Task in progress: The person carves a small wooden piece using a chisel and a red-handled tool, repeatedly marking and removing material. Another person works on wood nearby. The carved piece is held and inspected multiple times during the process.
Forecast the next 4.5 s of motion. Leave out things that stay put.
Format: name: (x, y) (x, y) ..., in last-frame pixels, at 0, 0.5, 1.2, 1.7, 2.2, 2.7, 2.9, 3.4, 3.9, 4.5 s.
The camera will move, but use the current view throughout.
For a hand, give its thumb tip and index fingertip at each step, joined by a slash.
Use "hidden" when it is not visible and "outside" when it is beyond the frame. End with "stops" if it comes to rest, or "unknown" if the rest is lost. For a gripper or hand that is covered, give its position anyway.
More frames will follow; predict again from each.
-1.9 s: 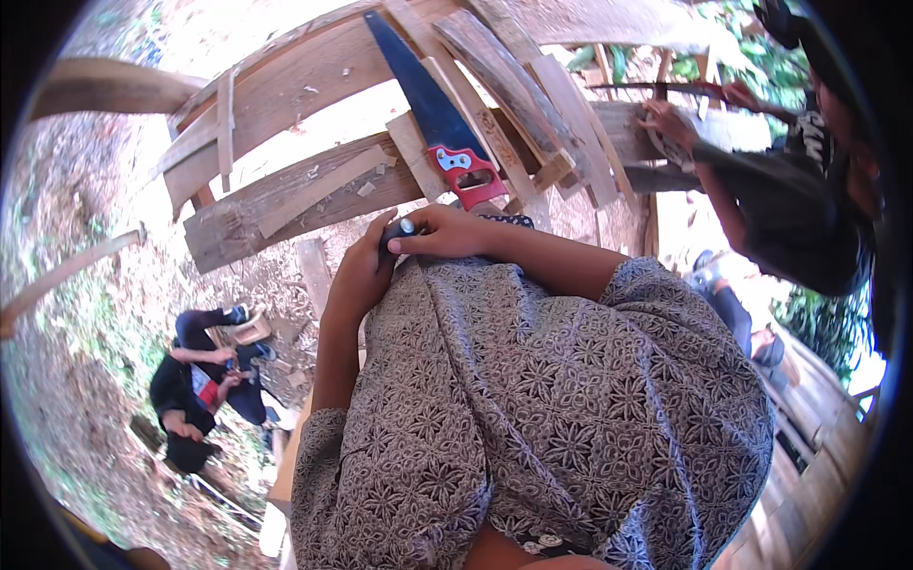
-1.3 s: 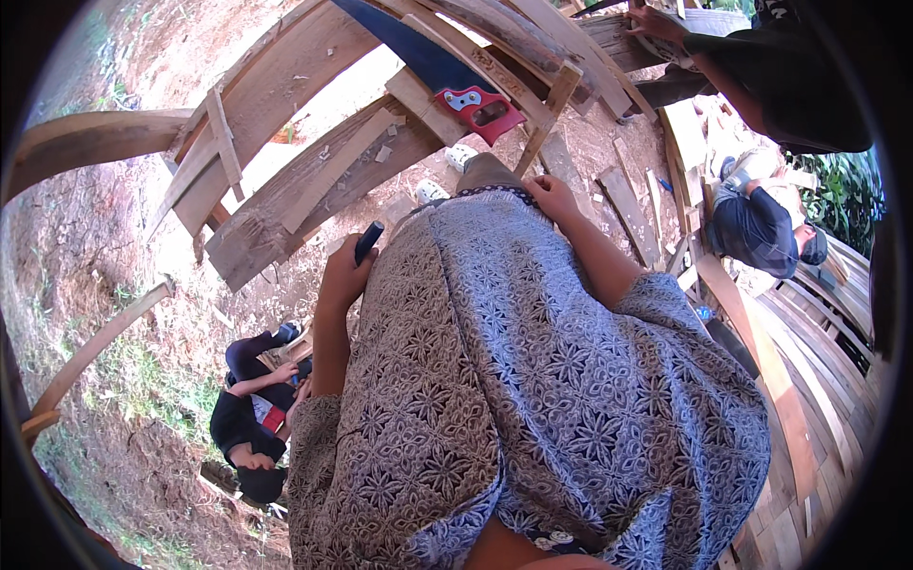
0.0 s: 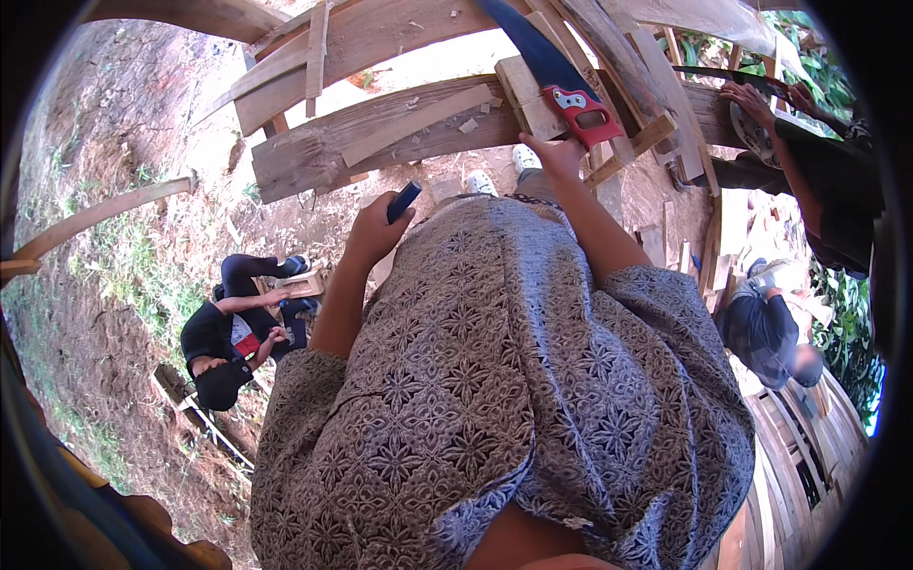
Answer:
blue-handled chisel: (394, 212) (347, 164) (328, 152) (372, 173) (373, 169) (322, 168) (316, 160) (327, 162) (323, 169) (324, 172)
wooden block: (528, 100) (500, 131) (454, 149) (474, 144) (487, 139) (489, 137) (500, 138) (521, 135) (510, 132) (507, 131)
thin notched wooden strip: (419, 123) (419, 123) (419, 123) (435, 116) (353, 92) (313, 129) stops
left hand: (414, 211)/(402, 202) (343, 153)/(344, 145) (324, 148)/(311, 132) (399, 157)/(386, 141) (387, 148)/(371, 150) (305, 154)/(304, 154) (304, 143)/(298, 147) (314, 144)/(308, 152) (308, 152)/(302, 161) (311, 158)/(305, 166)
right hand: (521, 135)/(566, 114) (536, 171)/(572, 143) (522, 160)/(535, 145) (550, 169)/(560, 155) (558, 166)/(567, 154) (563, 161)/(570, 146) (567, 160)/(575, 147) (576, 159)/(588, 142) (573, 156)/(583, 143) (571, 145)/(568, 142)

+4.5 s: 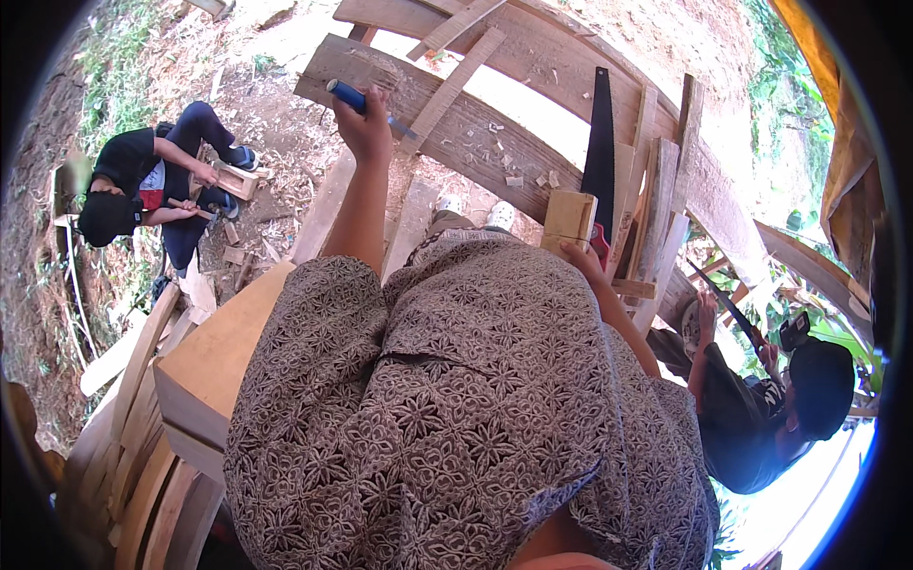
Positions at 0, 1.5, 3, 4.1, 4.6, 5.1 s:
blue-handled chisel: (371, 110) (355, 129) (398, 135) (406, 115) (401, 119) hidden
wooden block: (569, 225) (534, 224) (567, 221) (395, 63) (341, 44) (345, 50)
left hand: (373, 89)/(359, 88) (364, 115)/(348, 115) (409, 127)/(397, 122) (423, 118)/(411, 104) (418, 119)/(405, 107) (414, 122)/(401, 104)
right hand: (563, 243)/(559, 237) (531, 240)/(526, 227) (559, 234)/(558, 225) (420, 114)/outside (403, 95)/outside (403, 110)/outside

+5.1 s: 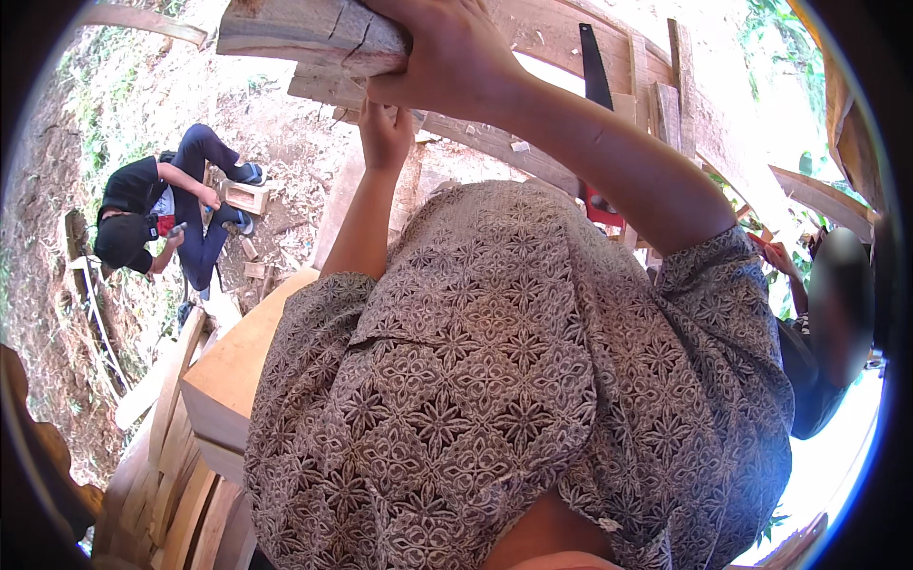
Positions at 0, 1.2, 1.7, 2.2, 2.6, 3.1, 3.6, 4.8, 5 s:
blue-handled chisel: hidden (392, 107) (399, 106) (412, 103) (419, 102) (428, 100) (390, 111) (455, 146) (459, 139)
wooden block: (321, 31) (570, 135) (580, 137) (525, 48) (420, 80) (447, 63) (584, 129) (521, 109) (548, 125)
thin notched wooden strip: (465, 70) (465, 70) (465, 70) (465, 70) (465, 70) (465, 70) (465, 70) (491, 83) (491, 80)
left hand: (408, 101)/(393, 85) (401, 100)/(393, 98) (410, 98)/(400, 98) (426, 100)/(415, 96) (431, 105)/(422, 90) (443, 97)/(428, 86) (384, 97)/(375, 103) (474, 144)/(459, 160) (478, 142)/(466, 150)
right hand: (388, 79)/outside (567, 183)/(585, 120) (577, 187)/(594, 123) (556, 114)/(556, 24) (462, 105)/(412, 45) (496, 105)/(462, 25) (582, 178)/(597, 120) (523, 149)/(532, 93) (541, 157)/(557, 112)

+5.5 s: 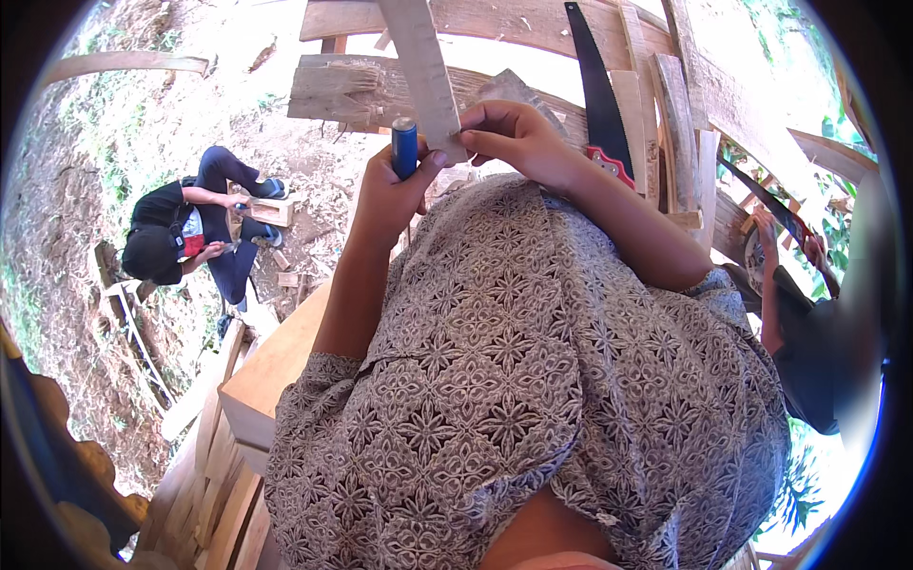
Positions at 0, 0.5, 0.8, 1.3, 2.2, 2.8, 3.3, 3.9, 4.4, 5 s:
blue-handled chisel: (407, 165) (435, 193) (460, 176) (485, 165) (463, 179) (465, 160) (465, 150) (442, 115) (380, 95) (414, 96)
thin notched wooden strip: (422, 64) (643, 77) (752, 125) (813, 175) (752, 120) (804, 148) (813, 151) hidden outside outside
left hand: (442, 156)/(439, 155) (502, 180)/(495, 171) (524, 169)/(514, 159) (543, 164)/(526, 164) (531, 184)/(516, 174) (529, 154)/(512, 150) (529, 145)/(514, 137) (507, 98)/(480, 86) (422, 46)/(416, 37) (466, 48)/(450, 29)
right hand: (462, 139)/(453, 138) (550, 160)/(536, 158) (567, 138)/(543, 138) (593, 161)/(585, 160) (583, 172)/(581, 174) (579, 150)/(566, 150) (567, 123)/(570, 141) (533, 81)/(505, 73) (479, 101)/(454, 114) (508, 86)/(488, 113)

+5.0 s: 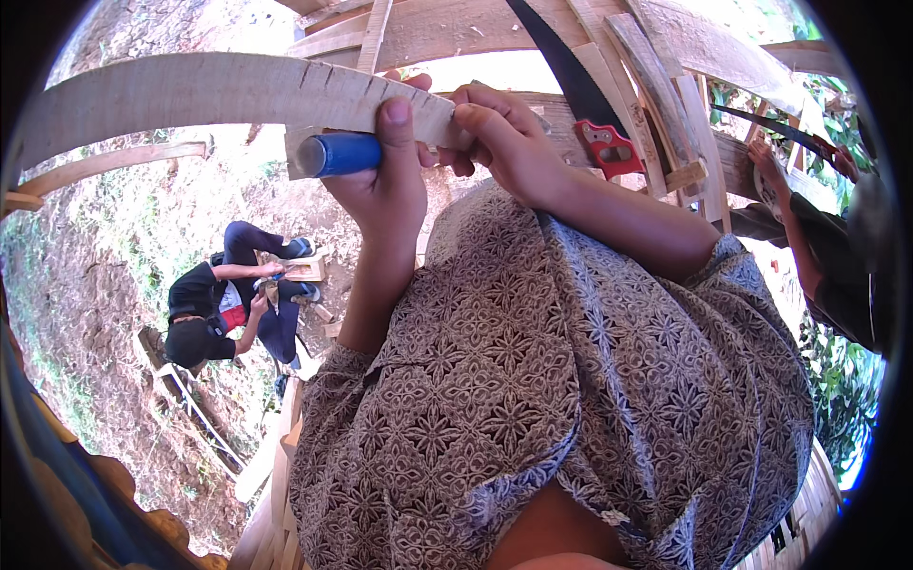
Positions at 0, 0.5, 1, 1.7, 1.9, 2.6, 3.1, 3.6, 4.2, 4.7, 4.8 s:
blue-handled chisel: (371, 151) (377, 151) (385, 147) (356, 137) (376, 121) (399, 118) (455, 151) (518, 128) (499, 143) (467, 126) (457, 121)
thin notched wooden strip: (257, 88) (276, 83) (288, 64) (308, 71) (330, 50) (351, 40) (352, 110) (382, 111) (381, 119) (417, 107) (415, 111)
left hand: (395, 96)/(385, 78) (403, 95)/(392, 76) (409, 96)/(400, 81) (374, 86)/(377, 80) (395, 74)/(398, 72) (431, 94)/(426, 92) (443, 138)/(436, 118) (418, 146)/(407, 141) (442, 182)/(407, 162) (435, 180)/(410, 156) (432, 171)/(403, 150)
right hand: (458, 109)/(450, 140) (464, 108)/(445, 135) (465, 102)/(436, 126) (437, 149)/(434, 138) (453, 144)/(457, 123) (422, 128)/(413, 80) (468, 153)/(462, 130) (540, 117)/(547, 102) (523, 100)/(544, 113) (469, 127)/(473, 111) (453, 132)/(457, 112)

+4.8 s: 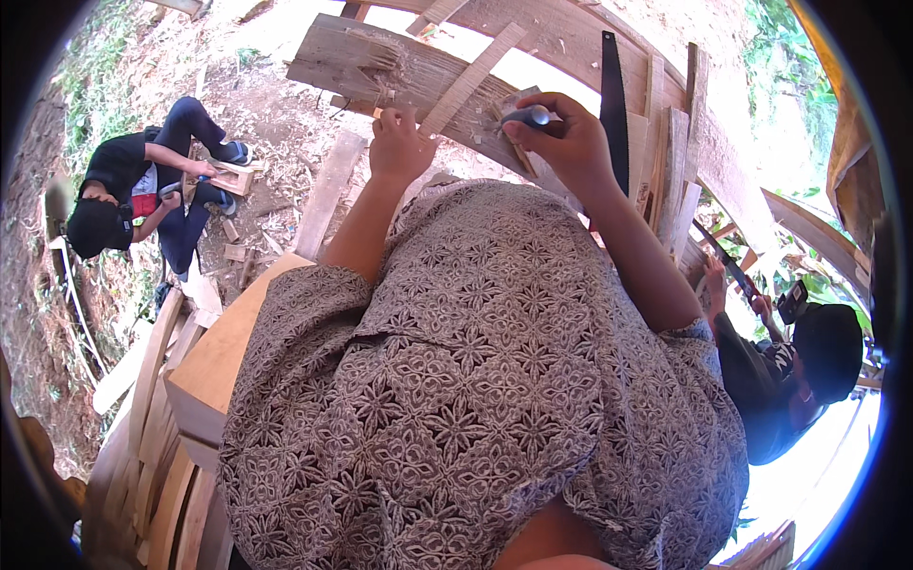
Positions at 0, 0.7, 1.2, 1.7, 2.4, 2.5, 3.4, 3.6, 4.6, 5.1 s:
blue-handled chisel: (519, 118) (421, 83) (415, 83) (417, 84) (419, 85) (419, 84) (409, 92) (409, 92) (417, 91) (419, 91)
left hand: (436, 140)/(421, 105) (438, 78)/(427, 77) (432, 79)/(421, 77) (433, 81)/(422, 79) (437, 81)/(426, 80) (437, 81)/(426, 80) (425, 88)/(415, 85) (426, 90)/(417, 86) (434, 89)/(423, 87) (436, 91)/(426, 87)
right hand: (512, 126)/(522, 110) (538, 110)/(551, 94) (538, 150)/(557, 129) (532, 154)/(557, 124) (529, 155)/(553, 124) (529, 155)/(553, 124) (520, 154)/(544, 126) (520, 153)/(544, 126) (525, 154)/(547, 125) (520, 158)/(549, 118)

